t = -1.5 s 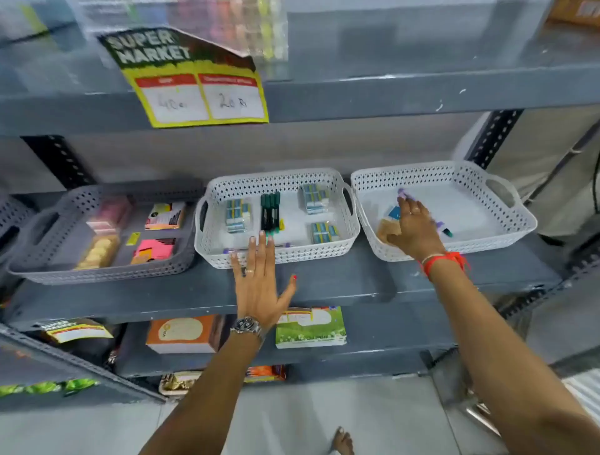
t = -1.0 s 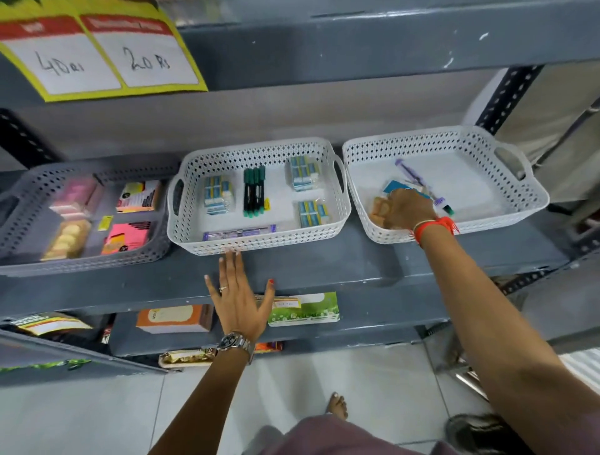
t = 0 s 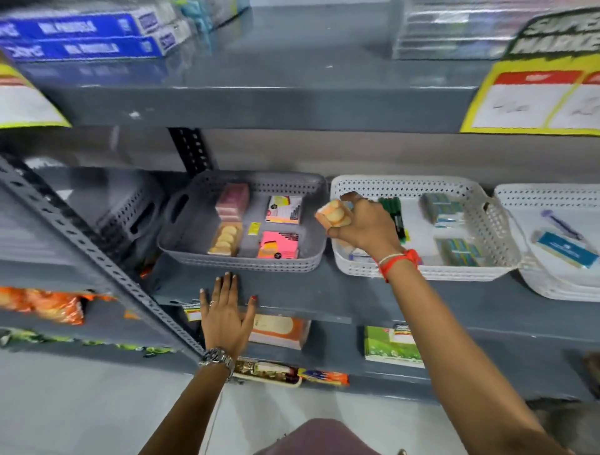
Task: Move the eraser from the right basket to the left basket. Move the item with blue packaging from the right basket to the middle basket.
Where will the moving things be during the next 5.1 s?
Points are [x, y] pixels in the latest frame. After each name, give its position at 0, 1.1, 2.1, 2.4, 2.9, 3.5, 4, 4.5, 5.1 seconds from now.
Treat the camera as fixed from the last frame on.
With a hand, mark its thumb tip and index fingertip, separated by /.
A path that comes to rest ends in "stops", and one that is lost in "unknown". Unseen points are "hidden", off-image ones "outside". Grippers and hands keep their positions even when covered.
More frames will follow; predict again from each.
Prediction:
orange eraser pack in clear box: [333, 215] [225, 234] stops
small pack with blue striped packaging: [566, 250] hidden [551, 238] [551, 239] [520, 186] [379, 200] [362, 202] [361, 210] [361, 210]
left hand: [253, 296]/[233, 277] [224, 292]/[213, 279] [387, 313]/[379, 294] [389, 313]/[379, 294] [378, 314]/[367, 295] [334, 307]/[327, 291] [334, 307]/[327, 289] [334, 306]/[328, 289] [356, 311]/[348, 296]
right hand: [326, 231]/[339, 206] [235, 216]/[248, 209] [557, 249]/[558, 238] [546, 252]/[563, 229] [507, 198]/[529, 186] [384, 188]/[386, 188] [374, 203]/[372, 196] [379, 201]/[376, 197] [423, 203]/[414, 197]

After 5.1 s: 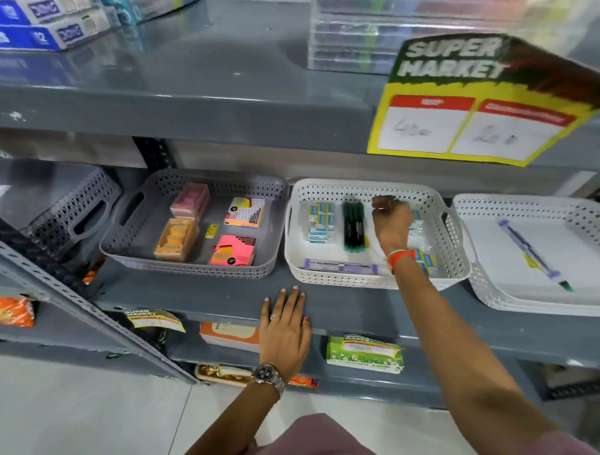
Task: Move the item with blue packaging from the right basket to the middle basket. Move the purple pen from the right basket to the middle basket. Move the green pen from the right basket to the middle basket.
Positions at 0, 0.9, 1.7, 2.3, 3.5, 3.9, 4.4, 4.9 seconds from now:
purple pen: [529, 249] [528, 239] [377, 229] [335, 264] [354, 264] stops
green pen: [560, 281] [560, 281] [560, 281] [560, 281] [530, 249] [460, 214] [376, 229] [372, 228]
left hand: [305, 320]/[302, 303] [396, 327]/[383, 305] [325, 314]/[310, 296] [315, 317]/[303, 297] [365, 325]/[356, 304] [350, 322]/[340, 302] [331, 322]/[321, 301] [324, 285]/[331, 275]
right hand: [380, 211]/[373, 204] [542, 254]/[541, 248] [396, 233]/[389, 232] [357, 266]/[353, 261] [535, 261]/[536, 255] [448, 211]/[448, 203] [377, 228]/[381, 225] [378, 216]/[371, 224]

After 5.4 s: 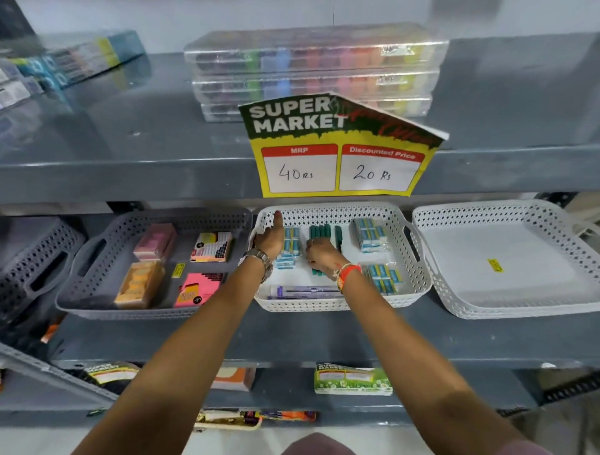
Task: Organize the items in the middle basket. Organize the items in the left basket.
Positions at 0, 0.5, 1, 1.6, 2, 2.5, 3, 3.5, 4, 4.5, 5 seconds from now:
left hand: [279, 212]/[273, 229] [276, 219]/[279, 236] [273, 217]/[278, 232] [266, 220]/[273, 238] [271, 221]/[275, 237] [320, 225]/[332, 239] [314, 223]/[327, 241] [317, 236]/[311, 255] [303, 246]/[298, 266] [132, 250]/[137, 246] [92, 242]/[128, 274]
right hand: [308, 253]/[304, 254] [306, 255]/[300, 255] [305, 256]/[294, 255] [303, 258]/[289, 256] [309, 253]/[296, 255] [337, 243]/[337, 258] [340, 254]/[338, 254] [341, 263]/[337, 267] [340, 277]/[336, 277] [244, 261]/[229, 252] [139, 284]/[123, 288]

